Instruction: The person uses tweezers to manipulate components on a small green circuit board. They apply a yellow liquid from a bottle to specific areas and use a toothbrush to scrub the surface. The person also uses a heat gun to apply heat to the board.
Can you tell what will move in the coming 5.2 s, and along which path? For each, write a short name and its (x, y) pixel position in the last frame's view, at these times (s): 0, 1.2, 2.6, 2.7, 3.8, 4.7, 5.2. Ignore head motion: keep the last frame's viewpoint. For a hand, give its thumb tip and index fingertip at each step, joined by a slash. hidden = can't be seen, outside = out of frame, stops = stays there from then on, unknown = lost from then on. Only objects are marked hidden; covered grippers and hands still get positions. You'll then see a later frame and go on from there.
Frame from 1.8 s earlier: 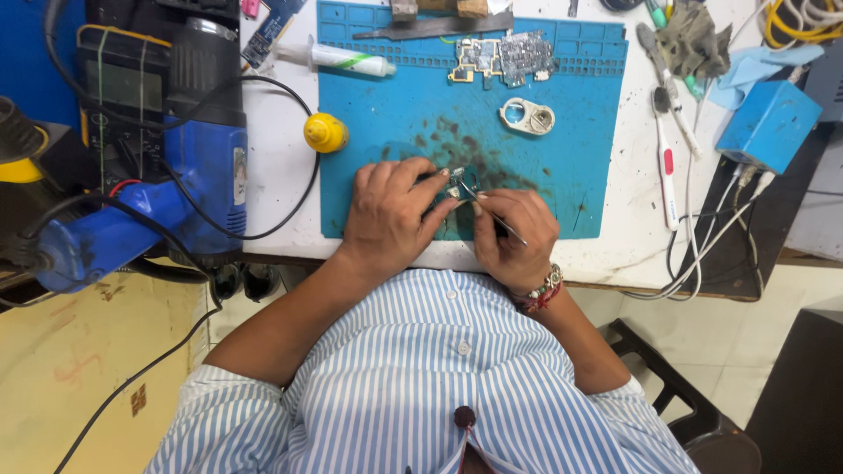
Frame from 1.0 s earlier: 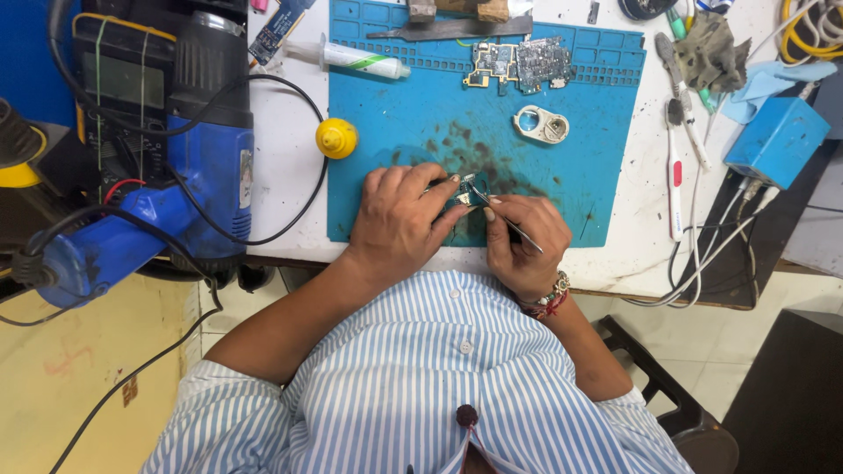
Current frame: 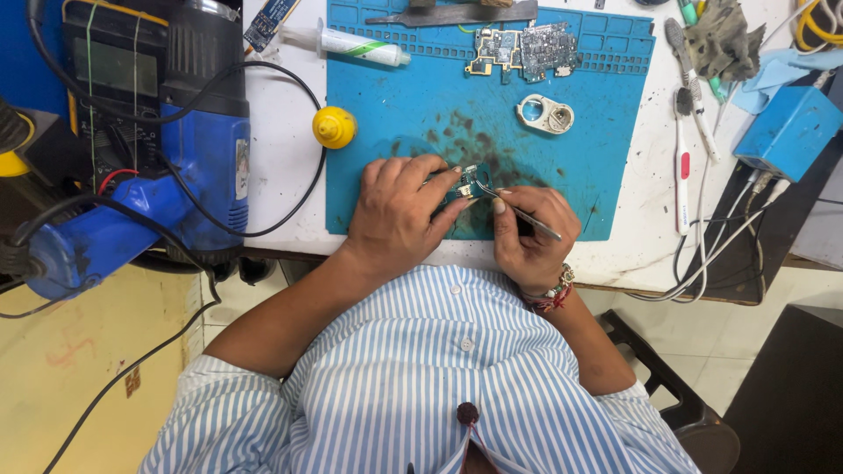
yellow squeeze bottle: (333, 126) (431, 128) (433, 129) (430, 129) (373, 112) stops
left hand: (462, 208)/(453, 177) (434, 142)/(448, 130) (444, 138)/(454, 134) (444, 138)/(453, 135) (419, 195)/(362, 178) (465, 211)/(456, 166) (465, 209)/(457, 169)

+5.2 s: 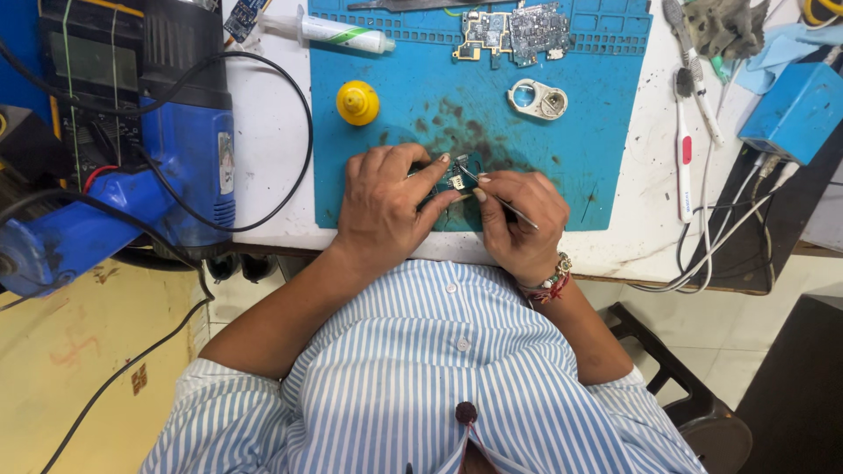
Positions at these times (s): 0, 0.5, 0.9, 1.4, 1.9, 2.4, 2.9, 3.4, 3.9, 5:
metal tweezers: (499, 199) (514, 198) (511, 197) (500, 202) (501, 200) (512, 197) (513, 199) (522, 190) (506, 194) (509, 194)
right hand: (480, 188)/(487, 184) (494, 186)/(498, 183) (490, 187)/(496, 184) (479, 189)/(485, 187) (481, 190)/(485, 187) (491, 187)/(496, 184) (492, 190)/(498, 186) (500, 184)/(503, 175) (484, 187)/(489, 182) (489, 184)/(493, 180)

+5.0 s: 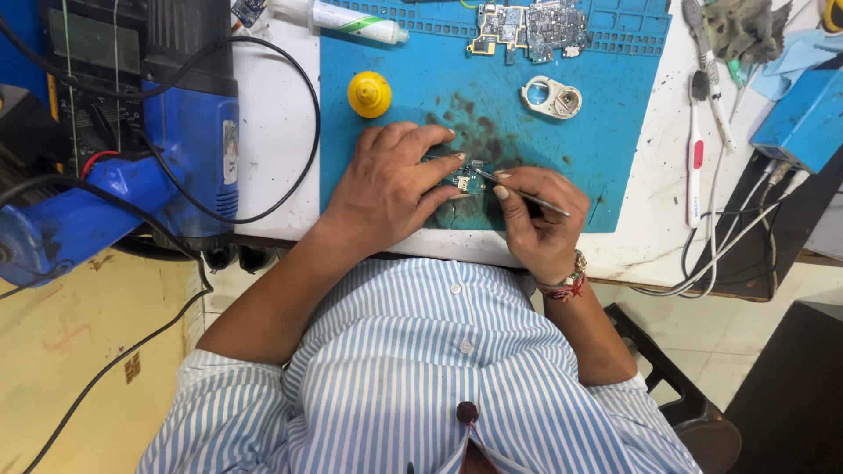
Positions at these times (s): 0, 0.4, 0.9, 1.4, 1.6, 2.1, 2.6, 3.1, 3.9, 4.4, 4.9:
yellow squeeze bottle: (369, 93) (369, 93) (369, 93) (369, 93) (369, 93) (369, 93) (369, 93) (369, 93) (369, 93) (372, 43) (413, 51)

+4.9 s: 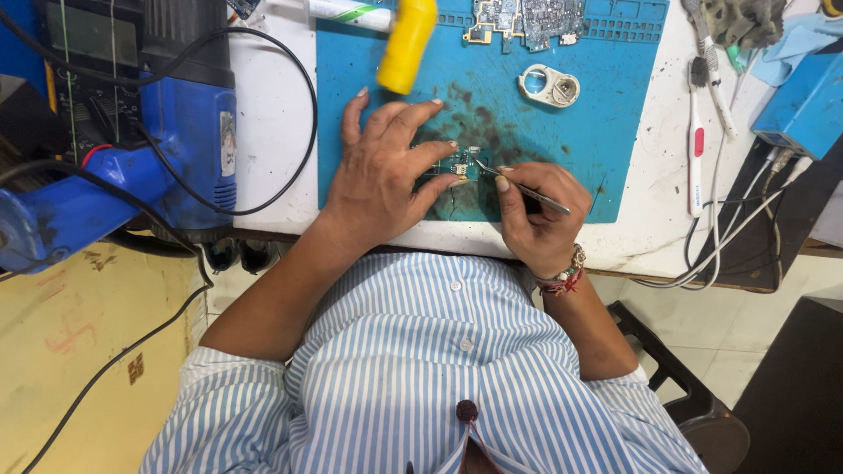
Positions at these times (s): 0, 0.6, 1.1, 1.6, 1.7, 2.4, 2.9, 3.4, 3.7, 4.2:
metal tweezers: (523, 188) (532, 207) (558, 207) (562, 202) (560, 196) (543, 184) (542, 181) (547, 189) (622, 165) (561, 209)
yellow squeeze bottle: (407, 42) (445, 27) outside hidden hidden hidden hidden hidden hidden hidden
left hand: (455, 186)/(449, 153) (462, 80)/(426, 13) outside (387, 19)/outside (437, 104)/(406, 56) (463, 183)/(457, 144) stops
right hand: (502, 176)/(508, 174) (505, 177)/(510, 175) (505, 176)/(512, 176) (507, 176)/(513, 174) (506, 176)/(513, 173) (507, 173)/(513, 172) (508, 171)/(513, 169) (519, 172)/(523, 170) (560, 167)/(588, 139) (697, 148)/(711, 133)

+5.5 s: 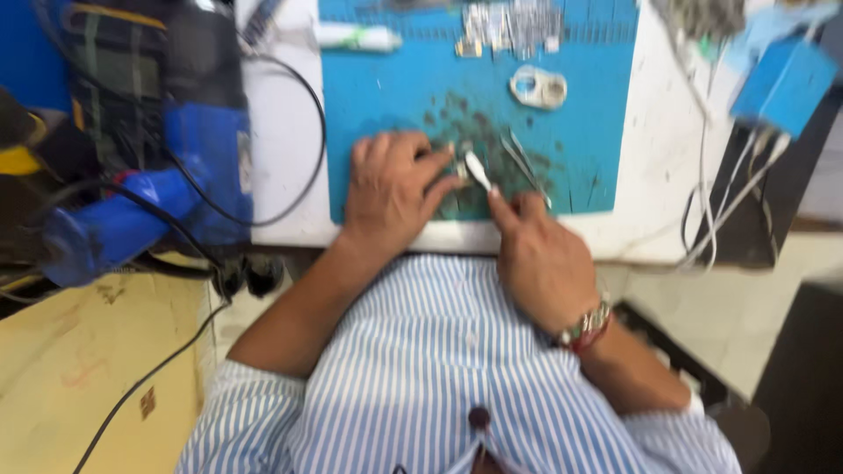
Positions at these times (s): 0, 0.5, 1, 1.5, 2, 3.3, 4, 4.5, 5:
white and red toothbrush: (508, 211) (519, 156) (514, 182) (484, 199) (492, 215) (479, 217) (488, 213) (548, 229) (645, 161)
left hand: (460, 182)/(452, 149) (460, 185)/(452, 151) (436, 194)/(421, 156) (439, 198)/(423, 158) (439, 197)/(420, 157) (426, 209)/(406, 161) (426, 208)/(405, 162) (426, 209)/(405, 162) (307, 249)/(255, 243)
right hand: (508, 229)/(490, 182) (521, 179)/(510, 134) (514, 204)/(494, 165) (483, 226)/(461, 186) (488, 230)/(465, 190) (471, 232)/(450, 190) (483, 224)/(463, 184) (545, 234)/(530, 213) (562, 154)/(588, 139)

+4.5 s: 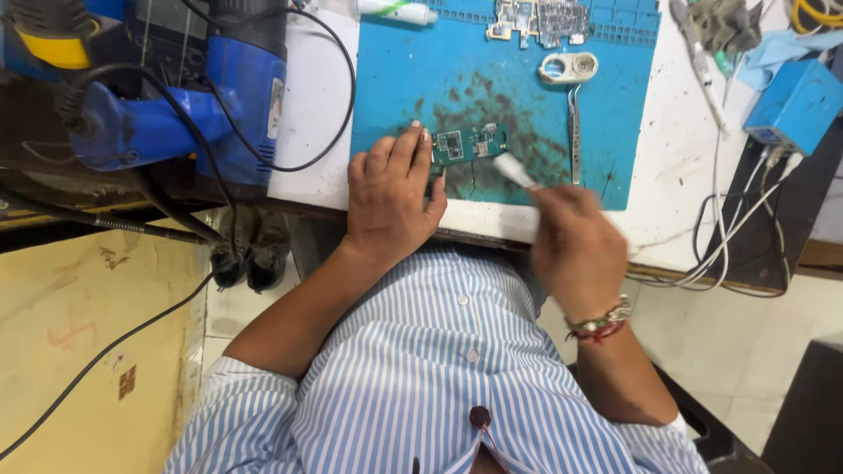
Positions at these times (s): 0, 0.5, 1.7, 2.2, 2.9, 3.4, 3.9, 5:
metal tweezers: (574, 137) (574, 137) (582, 117) (580, 118) (591, 122) (591, 117) (583, 134) (583, 134)
white and red toothbrush: (555, 211) (651, 149) stops
blue heat gun: (232, 101) (232, 101) (301, 95) (314, 97) (271, 71) (275, 87) (200, 282) (244, 297)
left hand: (440, 182)/(424, 134) (323, 208)/(275, 191) (378, 209)/(364, 183) (389, 199)/(402, 150) (328, 104)/(339, 61) (306, 151)/(285, 97) (194, 317)/(145, 271) (225, 442)/(294, 399)
right hand: (552, 212)/(539, 190) (571, 139)/(596, 126) (578, 125)/(592, 118) (580, 125)/(591, 119) (586, 121)/(597, 125) (588, 120)/(599, 124) (570, 132)/(587, 116) (338, 293)/(312, 223)

